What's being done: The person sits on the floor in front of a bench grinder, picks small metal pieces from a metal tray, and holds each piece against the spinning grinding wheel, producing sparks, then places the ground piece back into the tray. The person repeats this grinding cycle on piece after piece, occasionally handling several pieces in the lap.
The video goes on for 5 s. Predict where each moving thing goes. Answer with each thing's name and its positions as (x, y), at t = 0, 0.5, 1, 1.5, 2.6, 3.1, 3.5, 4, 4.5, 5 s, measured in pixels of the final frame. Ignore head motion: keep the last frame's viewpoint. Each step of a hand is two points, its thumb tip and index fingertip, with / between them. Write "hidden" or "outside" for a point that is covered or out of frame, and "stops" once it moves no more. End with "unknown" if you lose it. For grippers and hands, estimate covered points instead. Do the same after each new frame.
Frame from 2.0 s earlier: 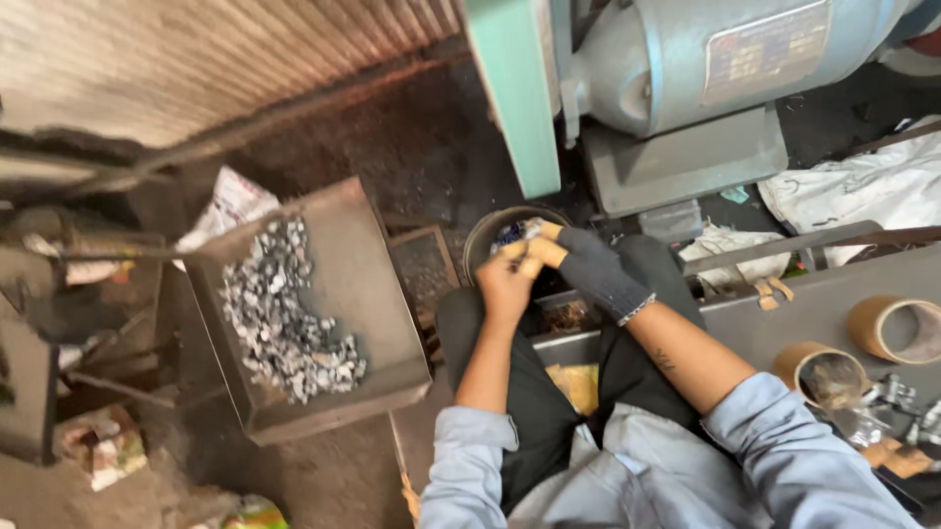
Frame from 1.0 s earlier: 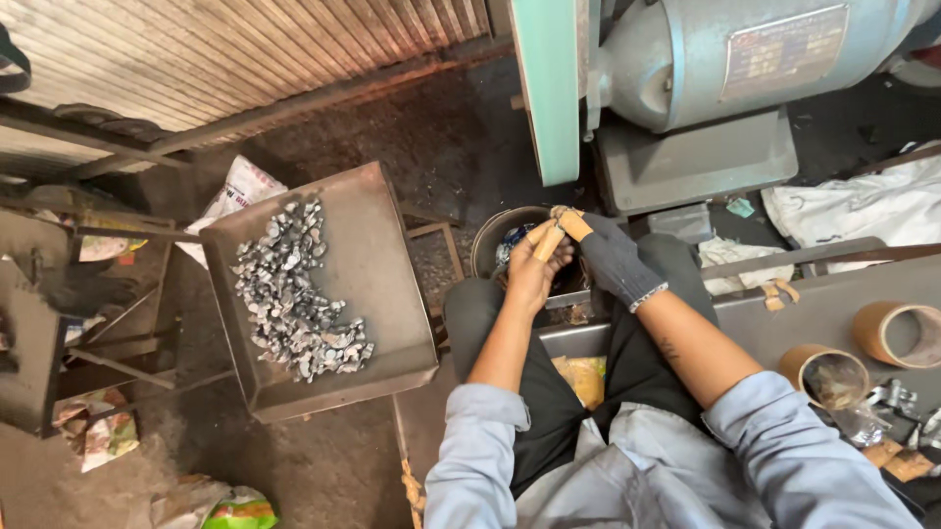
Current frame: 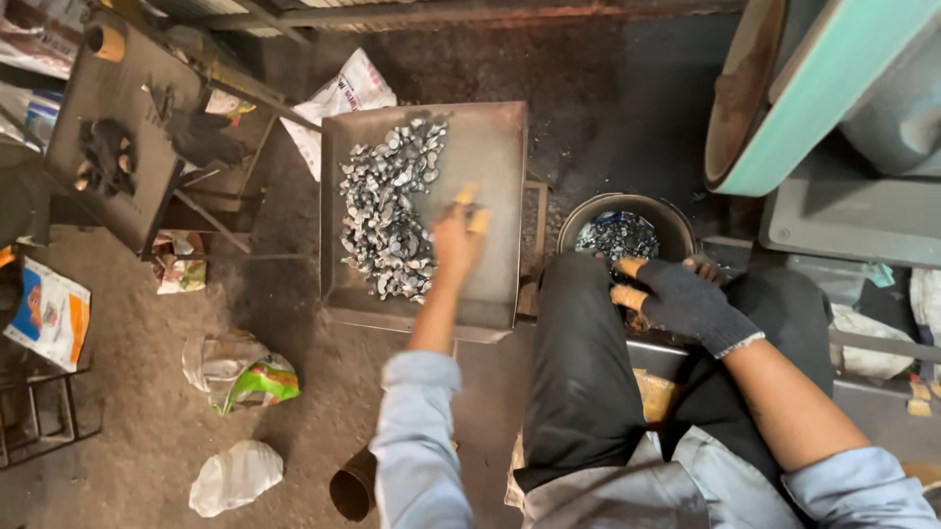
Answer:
small shiny metal piece: hidden (698, 285) (701, 205) (700, 254) (700, 200) (699, 217) (684, 196) hidden hidden hidden
small shiny metal piece: hidden hidden hidden hidden hidden hidden hidden hidden (692, 269) (708, 205)
left hand: (496, 217)/(484, 196) (706, 290)/(713, 292) (672, 221)/(674, 229) (684, 256)/(682, 233) (706, 237)/(700, 235) (700, 223)/(708, 207) (654, 182)/(659, 175) (467, 221)/(449, 210) (673, 273)/(681, 253) (674, 216)/(686, 217)
right hand: (618, 295)/(623, 260) (725, 292)/(700, 286) (677, 200)/(674, 204) (709, 262)/(713, 242) (705, 208)/(697, 215) (712, 220)/(698, 211) (685, 209)/(666, 188) (627, 308)/(633, 271) (717, 279)/(692, 269) (681, 205)/(680, 205)

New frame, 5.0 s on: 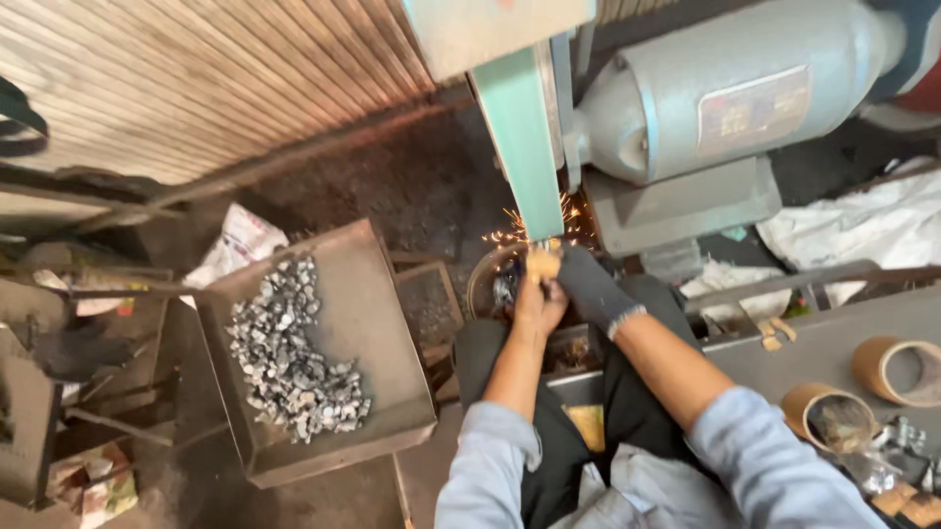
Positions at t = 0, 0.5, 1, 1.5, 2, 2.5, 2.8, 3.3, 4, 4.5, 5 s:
small shiny metal piece: (548, 245) (557, 284) (524, 247) (545, 243) (550, 256) (524, 246) hidden hidden hidden hidden hidden
small shiny metal piece: hidden hidden hidden hidden hidden hidden hidden (506, 293) (547, 241) (578, 268) (509, 251)
left hand: (532, 262)/(542, 258) (546, 287)/(542, 274) (509, 268)/(509, 254) (561, 275)/(557, 263) (557, 257)/(553, 248) (502, 241)/(504, 234) (446, 301)/(427, 287) (476, 309)/(462, 290) (540, 257)/(543, 264) (551, 282)/(533, 259) (515, 263)/(516, 249)
right hand: (523, 256)/(525, 255) (556, 298)/(559, 280) (515, 279)/(505, 254) (551, 258)/(551, 257) (543, 264)/(550, 254) (521, 262)/(515, 256) (524, 308)/(529, 278) (523, 310)/(513, 299) (528, 250)/(527, 252) (564, 292)/(567, 273) (521, 302)/(512, 256)

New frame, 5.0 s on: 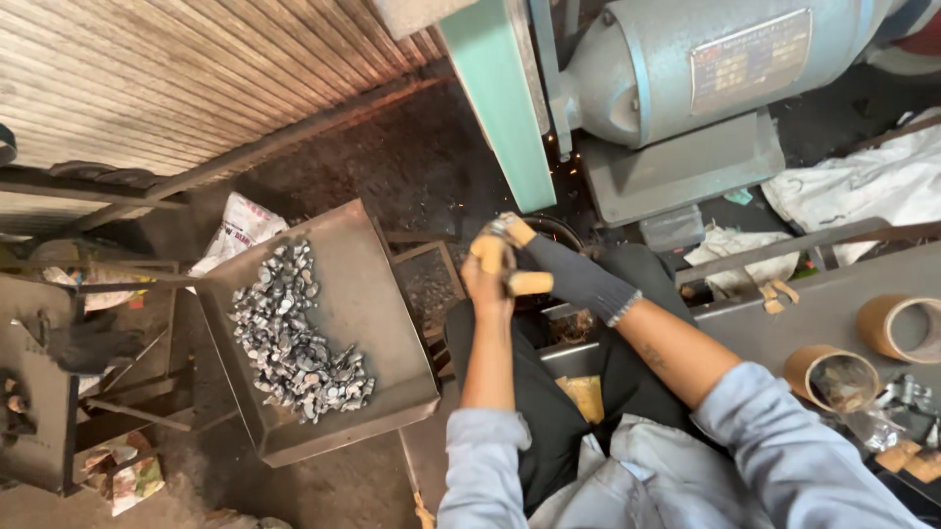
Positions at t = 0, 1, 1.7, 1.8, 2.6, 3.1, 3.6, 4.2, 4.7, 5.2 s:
small shiny metal piece: (498, 228) (537, 231) hidden hidden hidden hidden hidden hidden hidden hidden
small shiny metal piece: hidden hidden hidden hidden (548, 218) (554, 251) (527, 216) (554, 216) (551, 218) (525, 209)
left hand: (506, 240)/(507, 225) (539, 231)/(545, 214) (411, 293)/(404, 300) (365, 324)/(363, 320) (550, 244)/(559, 250) (571, 267)/(573, 262) (522, 238)/(516, 219) (564, 244)/(562, 233) (567, 230)/(558, 226) (511, 211)/(512, 201)
right hand: (511, 277)/(501, 232) (546, 230)/(535, 224) (530, 295)/(533, 254) (518, 316)/(516, 277) (546, 253)/(539, 242) (550, 283)/(548, 246) (533, 230)/(519, 225) (553, 240)/(546, 237) (541, 230)/(548, 218) (527, 217)/(514, 215)

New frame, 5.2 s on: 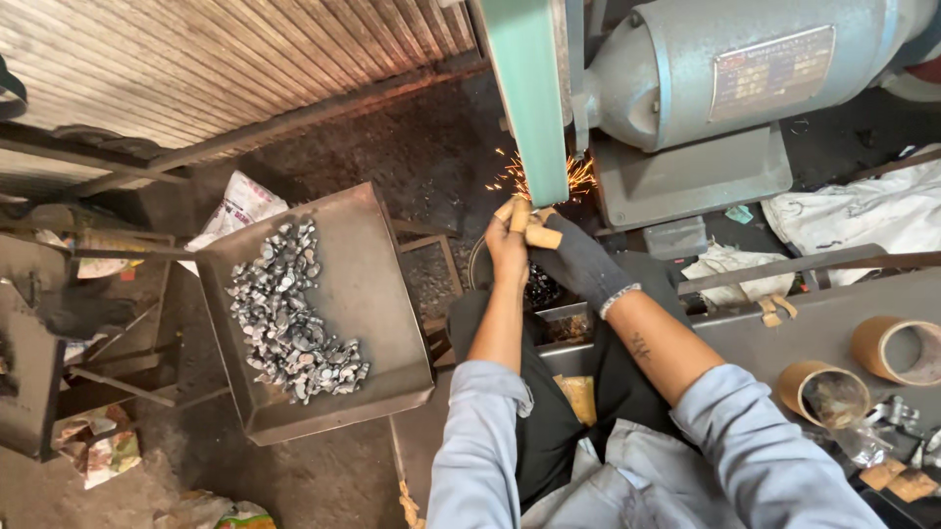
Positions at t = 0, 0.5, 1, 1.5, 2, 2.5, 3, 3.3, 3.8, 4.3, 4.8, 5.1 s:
small shiny metal piece: hidden hidden (480, 285) (570, 239) (562, 254) (556, 224) (549, 249) (550, 211) (558, 218) (527, 216) hidden hidden
left hand: (518, 209)/(520, 200) (381, 317)/(371, 300) (478, 284)/(452, 262) (574, 258)/(583, 267) (569, 262)/(577, 261) (536, 239)/(528, 217) (568, 259)/(560, 251) (567, 240)/(565, 239) (560, 232)/(558, 215) (498, 220)/(501, 208) (386, 326)/(379, 320) (503, 287)/(480, 265)
right hand: (533, 215)/(521, 213) (516, 303)/(516, 268) (510, 303)/(521, 260) (569, 258)/(553, 257) (545, 277)/(542, 245) (557, 231)/(543, 233) (554, 256)/(552, 245) (550, 219)/(551, 227) (553, 227)/(551, 225) (521, 237)/(508, 217) (524, 315)/(524, 280) (535, 268)/(520, 267)

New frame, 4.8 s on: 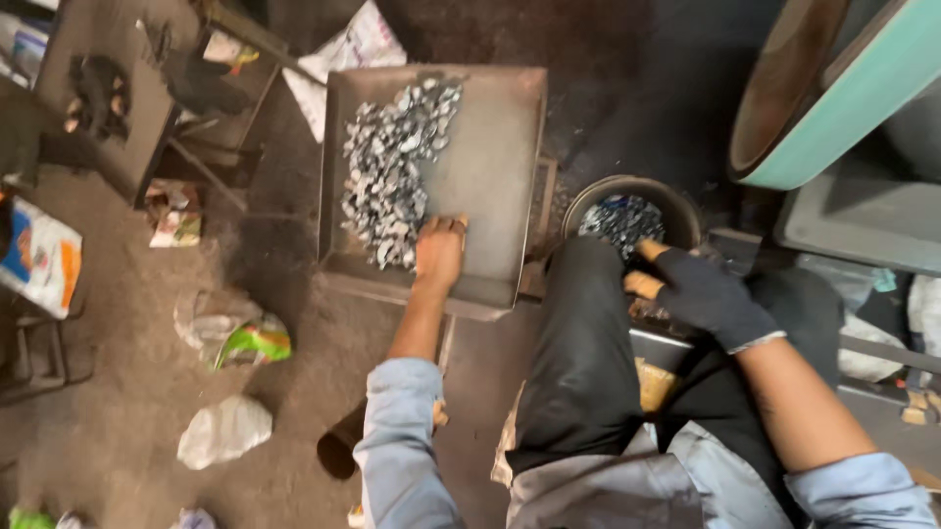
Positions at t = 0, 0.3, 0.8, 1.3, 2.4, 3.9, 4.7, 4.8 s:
small shiny metal piece: hidden (634, 246) (736, 195) (716, 252) (738, 189) hidden hidden hidden
small shiny metal piece: hidden hidden hidden hidden hidden hidden (749, 223) (734, 194)
left hand: (481, 227)/(476, 219) (632, 246)/(617, 212) (718, 221)/(722, 230) (710, 264)/(709, 260) (722, 234)/(728, 217) (469, 225)/(466, 206) (716, 239)/(733, 249) (717, 217)/(721, 225)
right hand: (638, 284)/(651, 248) (685, 244)/(661, 234) (713, 211)/(708, 203) (719, 279)/(757, 224) (737, 216)/(722, 223) (648, 280)/(661, 241) (736, 249)/(716, 227) (711, 209)/(708, 197)

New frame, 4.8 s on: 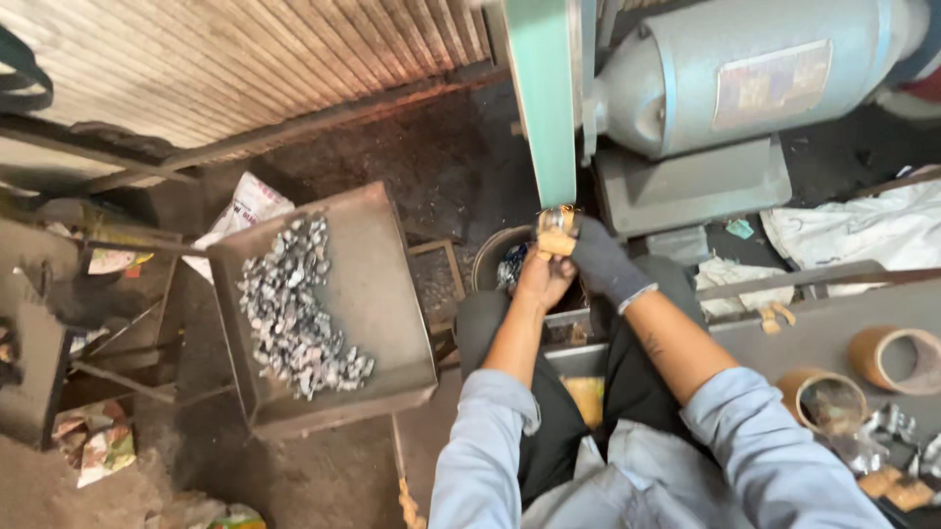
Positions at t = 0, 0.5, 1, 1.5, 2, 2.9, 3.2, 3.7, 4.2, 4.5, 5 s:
small shiny metal piece: (556, 220) (563, 268) (537, 214) (561, 243) (558, 228) (521, 241) hidden hidden hidden hidden hidden
small shiny metal piece: hidden hidden hidden hidden hidden hidden hidden (572, 286) (578, 271) (559, 228) (554, 277)
left hand: (558, 241)/(564, 245) (570, 279)/(569, 274) (523, 231)/(523, 218) (576, 264)/(575, 254) (570, 247)/(557, 243) (478, 265)/(458, 246) (370, 333)/(361, 323) (549, 291)/(540, 270) (596, 282)/(604, 281) (551, 247)/(558, 252) (569, 279)/(565, 274)
right hand: (539, 238)/(538, 230) (559, 281)/(571, 232) (535, 239)/(519, 230) (558, 259)/(553, 261) (547, 233)/(549, 235) (542, 263)/(538, 243) (530, 304)/(534, 273) (581, 287)/(568, 280) (576, 291)/(561, 284) (544, 239)/(546, 239) (569, 281)/(573, 247)

